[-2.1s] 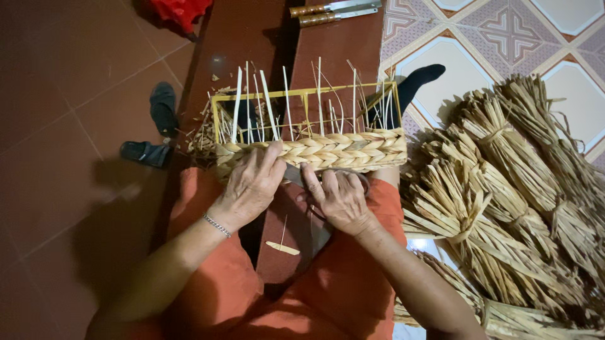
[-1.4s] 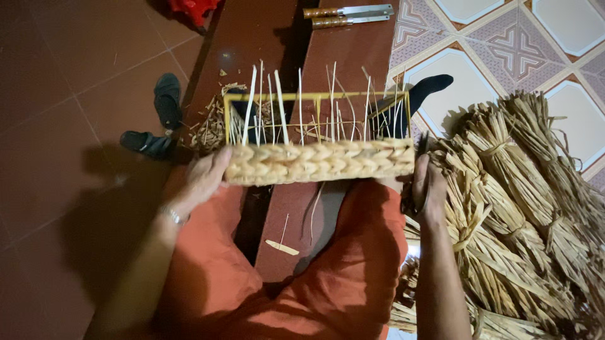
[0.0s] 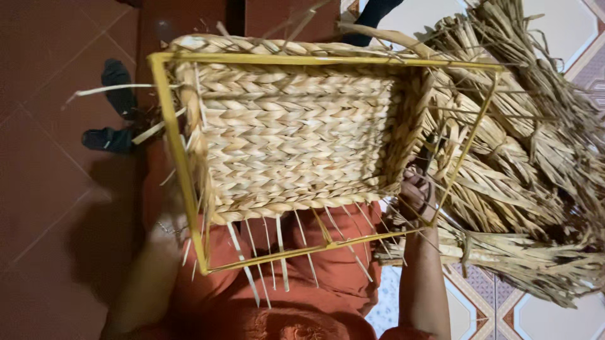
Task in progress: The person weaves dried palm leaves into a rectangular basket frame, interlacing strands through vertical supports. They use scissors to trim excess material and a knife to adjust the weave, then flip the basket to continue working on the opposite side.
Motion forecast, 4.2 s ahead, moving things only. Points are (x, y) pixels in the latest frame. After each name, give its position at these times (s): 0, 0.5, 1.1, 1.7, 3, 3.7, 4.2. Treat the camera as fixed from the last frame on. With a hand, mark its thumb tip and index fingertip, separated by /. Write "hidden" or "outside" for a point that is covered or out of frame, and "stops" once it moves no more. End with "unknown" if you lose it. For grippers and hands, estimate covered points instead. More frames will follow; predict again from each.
woven rectangular basket with yellow wire frame: (307, 146) (329, 140) (340, 127) (336, 130) (334, 129) (338, 131) (334, 138)
black scissors: (426, 172) (434, 165) (357, 221) (312, 220) (323, 214) (305, 217) (316, 182)
left hand: (207, 147)/(208, 125) (234, 147)/(222, 115) (253, 142)/(241, 106) (257, 147)/(232, 105) (245, 146)/(231, 104) (245, 149)/(223, 110) (245, 151)/(233, 113)
right hand: (420, 158)/(413, 163) (440, 164)/(415, 162) (348, 236)/(348, 198) (303, 233)/(297, 194) (307, 230)/(301, 184) (289, 227)/(285, 188) (294, 182)/(307, 178)

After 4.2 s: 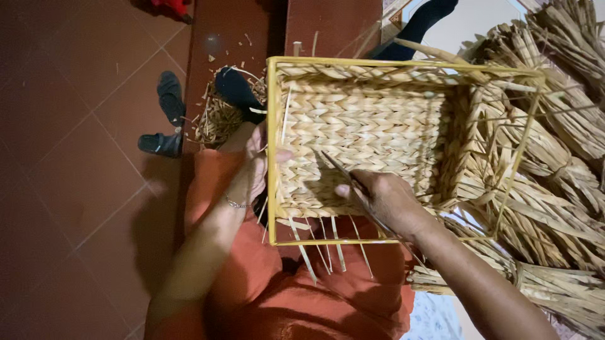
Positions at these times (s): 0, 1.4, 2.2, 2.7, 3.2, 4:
black scissors: (362, 192) (316, 163) (415, 118) (413, 115) (419, 106) (426, 111)
right hand: (339, 190)/(351, 187) (308, 168)/(315, 153) (392, 113)/(402, 104) (392, 118)/(398, 106) (396, 111)/(403, 91) (406, 115)/(408, 91)

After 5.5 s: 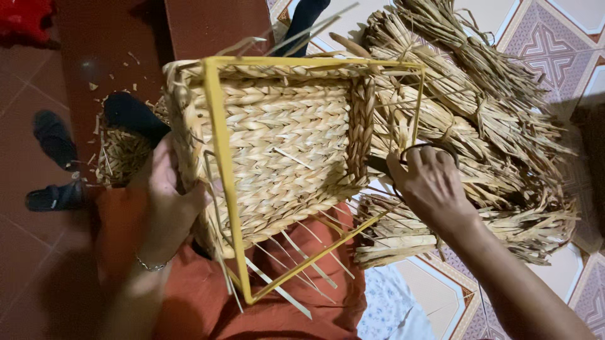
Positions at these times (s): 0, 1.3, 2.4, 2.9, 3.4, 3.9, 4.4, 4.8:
woven rectangular basket with yellow wire frame: (284, 156) (285, 156) (286, 158) (288, 157) (285, 155) (283, 154) (281, 150) (277, 146)
black scissors: (399, 164) (387, 151) (394, 111) (394, 110) (397, 116) (396, 115) (373, 152) (424, 134)
left hand: (217, 178)/(189, 131) (222, 181)/(188, 128) (223, 186)/(197, 125) (230, 184)/(203, 124) (227, 179)/(197, 123) (224, 180)/(199, 123) (222, 175)/(193, 124) (202, 163)/(189, 128)
right hand: (399, 172)/(394, 151) (389, 166)/(380, 142) (394, 120)/(385, 96) (394, 123)/(392, 99) (403, 129)/(395, 102) (399, 127)/(392, 101) (370, 164)/(370, 134) (416, 147)/(423, 119)

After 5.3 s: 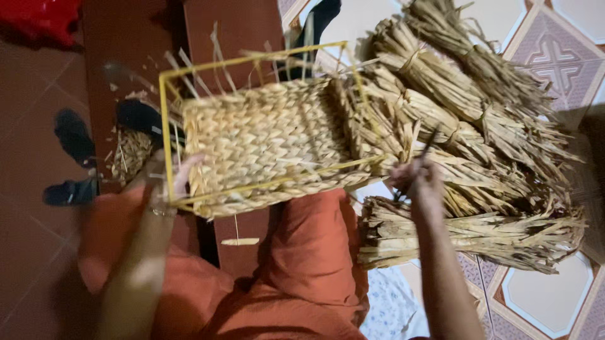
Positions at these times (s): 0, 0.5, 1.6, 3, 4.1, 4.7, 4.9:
woven rectangular basket with yellow wire frame: (269, 137) (262, 145) (221, 110) (188, 108) (240, 104) stops
black scissors: (417, 165) (378, 170) (387, 222) (411, 285) hidden hidden hidden
left hand: (212, 152)/(208, 166) (162, 143)/(149, 135) (165, 100)/(177, 101) (217, 176)/(213, 174) (132, 149)/(132, 144) (134, 153)/(136, 136) (144, 147)/(139, 132)
right hand: (416, 160)/(413, 163) (359, 161)/(365, 158) (379, 205)/(390, 189) (404, 251)/(414, 243) (319, 103)/(320, 88) (200, 126)/(162, 105) (201, 157)/(178, 148)

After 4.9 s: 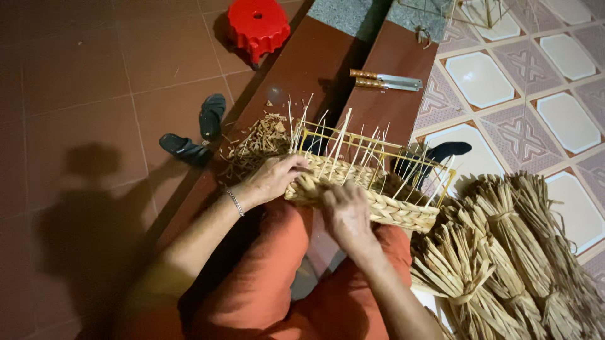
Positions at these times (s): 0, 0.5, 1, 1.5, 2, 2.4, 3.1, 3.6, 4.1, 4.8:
woven rectangular basket with yellow wire frame: (364, 179) (367, 182) (367, 183) (366, 181) (370, 183) (370, 182) (342, 188) (330, 190) (355, 197) (370, 186)
single dried palm leaf strand: hidden hidden hidden hidden hidden hidden hidden hidden (407, 321) (371, 217)
left hand: (299, 173)/(306, 163) (293, 173)/(297, 167) (298, 168)/(297, 159) (312, 179)/(312, 171) (301, 181)/(305, 170) (312, 174)/(312, 166) (283, 175)/(289, 167) (259, 178)/(260, 175) (290, 183)/(292, 178) (298, 188)/(302, 184)
right hand: (332, 204)/(323, 189) (308, 165)/(320, 145) (316, 173)/(315, 169) (337, 178)/(347, 172) (324, 171)/(339, 179) (335, 177)/(349, 184) (319, 197)/(337, 206) (405, 330)/(413, 326) (407, 324)/(410, 321) (316, 180)/(327, 183)

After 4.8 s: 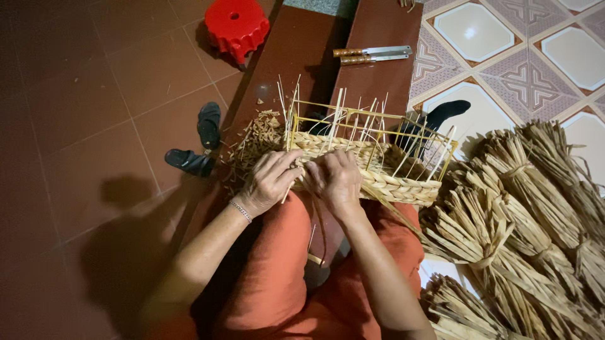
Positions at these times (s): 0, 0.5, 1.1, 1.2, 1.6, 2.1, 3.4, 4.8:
single dried palm leaf strand: (371, 192) (377, 194) (374, 183) (360, 208) (364, 202) (377, 184) (358, 176) (349, 179)
left hand: (292, 175)/(295, 170) (296, 145)/(309, 122) (301, 171)/(317, 159) (308, 175)/(317, 163) (317, 162)/(321, 154) (313, 151)/(310, 151) (333, 164)/(335, 150) (322, 153)/(334, 150)
right hand: (310, 164)/(321, 165) (309, 182)/(326, 171) (346, 166)/(339, 153) (344, 164)/(343, 158) (344, 159)/(348, 162) (335, 172)/(353, 178) (372, 167)/(375, 167) (347, 201)/(361, 191)

